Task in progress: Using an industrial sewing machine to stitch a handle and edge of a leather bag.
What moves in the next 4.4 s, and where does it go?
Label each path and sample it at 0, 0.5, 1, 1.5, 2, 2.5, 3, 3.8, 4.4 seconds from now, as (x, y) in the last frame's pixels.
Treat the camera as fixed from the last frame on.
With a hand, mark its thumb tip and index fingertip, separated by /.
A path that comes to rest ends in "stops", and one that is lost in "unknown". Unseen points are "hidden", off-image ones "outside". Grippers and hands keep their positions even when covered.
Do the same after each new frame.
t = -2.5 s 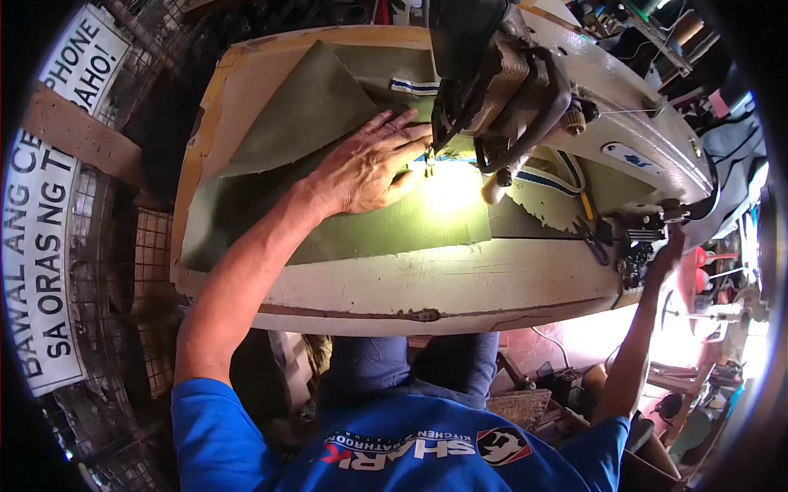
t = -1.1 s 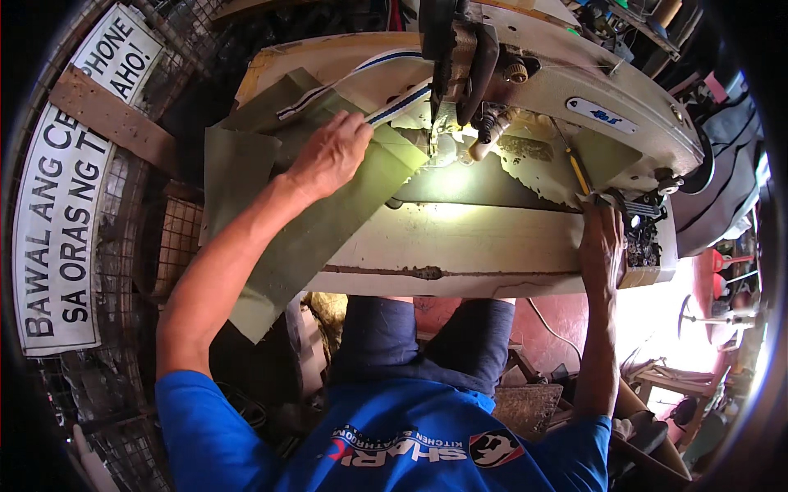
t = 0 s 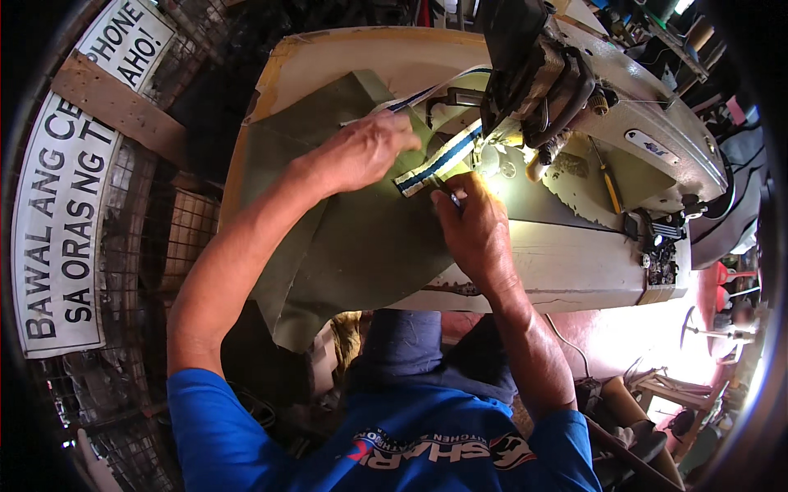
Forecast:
olive green bag panel with striped handle: (351, 221) (347, 218) (358, 214) (353, 214) (358, 211) (354, 211) (350, 209) (357, 209) (309, 195)
black thread snips: (448, 193) (421, 174) (393, 143) (367, 122) (371, 124) (361, 118) (369, 117) (361, 124) (565, 216)
left hand: (401, 144)/(413, 138) (389, 157)/(409, 150) (357, 82)/(361, 82) (368, 90)/(371, 88) (334, 111)/(344, 103) (338, 108)/(339, 103) (341, 117)/(354, 108) (334, 110)/(336, 100) (397, 195)/(388, 178)
right hand: (438, 197)/(454, 186) (417, 183)/(433, 174) (393, 154)/(413, 142) (368, 129)/(382, 114) (372, 130)/(384, 119) (363, 124)/(376, 111) (367, 126)/(383, 112) (359, 129)/(368, 116) (556, 221)/(564, 212)

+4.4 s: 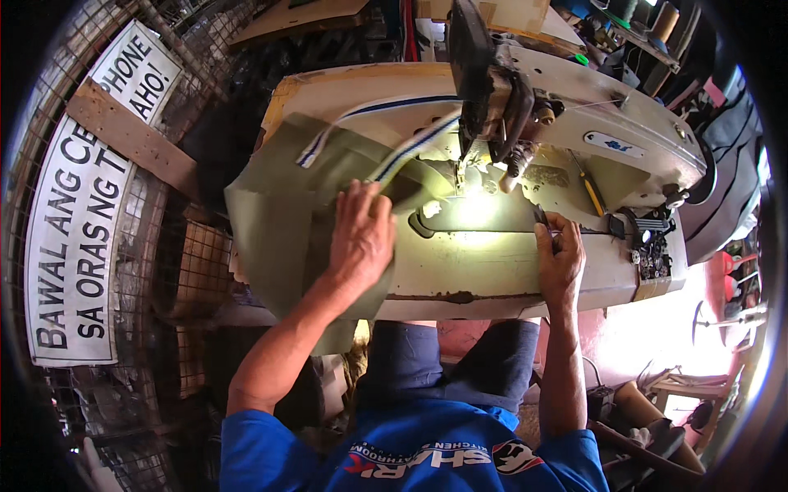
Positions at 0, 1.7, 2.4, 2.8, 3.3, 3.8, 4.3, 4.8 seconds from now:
olive green bag panel with striped handle: (314, 221) (315, 216) (285, 207) (278, 225) (300, 276) (348, 231) (358, 250) (360, 247)
black thread snips: (543, 221) (353, 178) (337, 197) (310, 184) (345, 242) (363, 258) (380, 218) (366, 183)
left hand: (392, 218)/(383, 203) (276, 198)/(289, 184) (211, 215)/(235, 173) (201, 232)/(223, 186) (220, 203)/(235, 199) (325, 185)/(324, 163) (355, 180)/(353, 176) (351, 178)/(351, 174)
right hand: (540, 229)/(548, 220) (353, 188)/(362, 183) (345, 213)/(356, 188) (325, 200)/(333, 182) (353, 264)/(368, 219) (367, 284)/(371, 256) (381, 231)/(389, 208) (376, 191)/(387, 182)

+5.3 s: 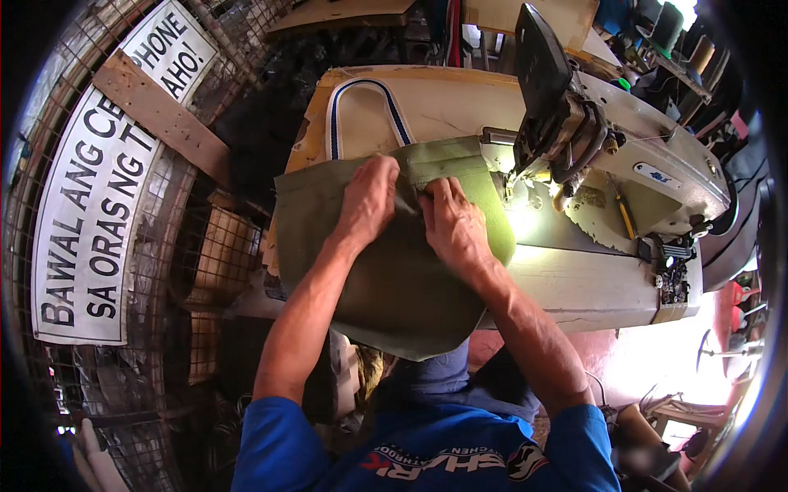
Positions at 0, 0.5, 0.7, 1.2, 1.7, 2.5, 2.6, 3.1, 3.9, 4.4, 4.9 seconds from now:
olive green bag panel with striped handle: (400, 252) (382, 248) (385, 246) (392, 255) (400, 251) (397, 255) (397, 255) (394, 248) (400, 271) (409, 286) (210, 41)
black thread snips: (425, 194) (418, 206) (423, 231) (446, 241) (446, 212) (623, 263) (625, 257) (624, 268) stops
left hand: (391, 166)/(390, 166) (270, 153)/(275, 155) (294, 165)/(298, 162) (442, 188)/(440, 185) (420, 170)/(417, 170) (209, 235)/(201, 226) (222, 275)/(211, 262) (333, 177)/(330, 146) (341, 208)/(331, 200) (329, 238)/(320, 227) unknown
right hand: (424, 202)/(435, 194) (422, 217)/(431, 201) (424, 245)/(433, 230) (448, 259)/(458, 235) (443, 222)/(457, 209) (618, 262)/(625, 249) (622, 258)/(630, 248) (566, 266)/(570, 249) (437, 189)/(435, 182) (434, 204)/(431, 194) outside

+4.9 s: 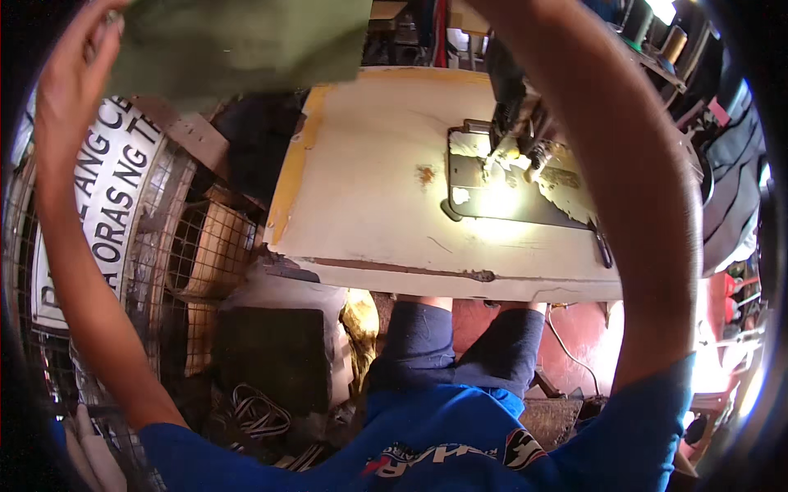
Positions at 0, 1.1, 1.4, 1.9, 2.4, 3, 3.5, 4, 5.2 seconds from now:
olive green bag panel with striped handle: (240, 37) (367, 242) (377, 252) (372, 251) (376, 250) (366, 244) (367, 237) (364, 237) (371, 236)
right hand: outside (485, 270)/(482, 246) (487, 263)/(484, 238) (485, 263)/(483, 240) (484, 261)/(485, 239) (484, 259)/(485, 239) (483, 250)/(483, 230) (491, 239)/(486, 221) (489, 240)/(485, 221)

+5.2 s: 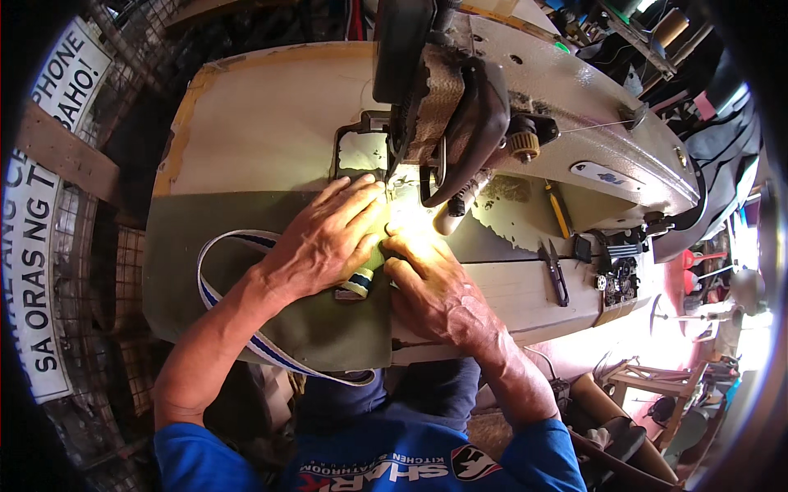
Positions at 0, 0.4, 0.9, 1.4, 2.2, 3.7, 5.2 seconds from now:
olive green bag panel with striped handle: (265, 271) (264, 268) (263, 265) (264, 266) (269, 254) (274, 224) (271, 192)
left hand: (372, 234)/(384, 209) (372, 233)/(383, 206) (370, 227)/(381, 202) (375, 282)/(382, 229) (374, 252)/(384, 204) (369, 287)/(377, 240) (378, 268)/(385, 217)
right hand: (397, 290)/(390, 266) (400, 286)/(390, 263) (400, 288)/(393, 257) (405, 276)/(398, 244) (397, 274)/(399, 234) stops

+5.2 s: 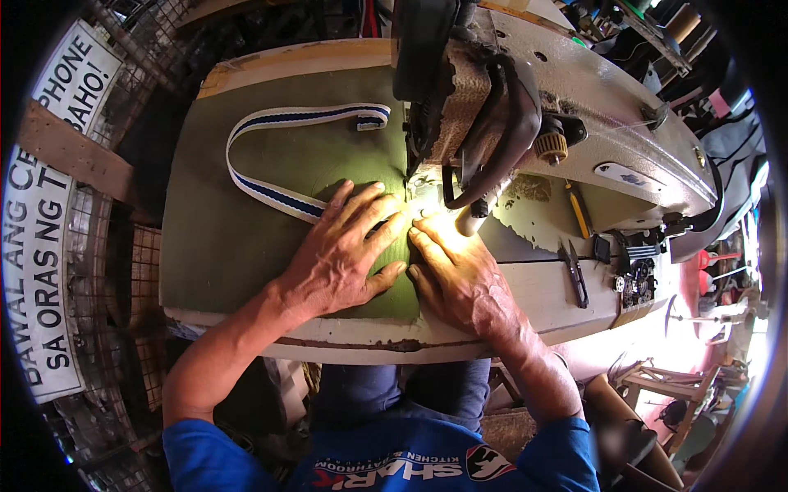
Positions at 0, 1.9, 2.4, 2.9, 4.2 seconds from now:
olive green bag panel with striped handle: (289, 191) (288, 149) (279, 135) (274, 142) (220, 256)
black thread snips: (575, 274) (575, 274) (575, 274) (575, 274) (470, 252)
left hand: (398, 267)/(405, 216) (389, 220)/(393, 178) (394, 182)/(389, 142) (402, 149)/(416, 133) (261, 180)/(258, 169)
right hand: (419, 271)/(418, 231) (443, 279)/(443, 241) (727, 148)/(729, 137) (708, 196)/(714, 179) (497, 270)/(492, 247)

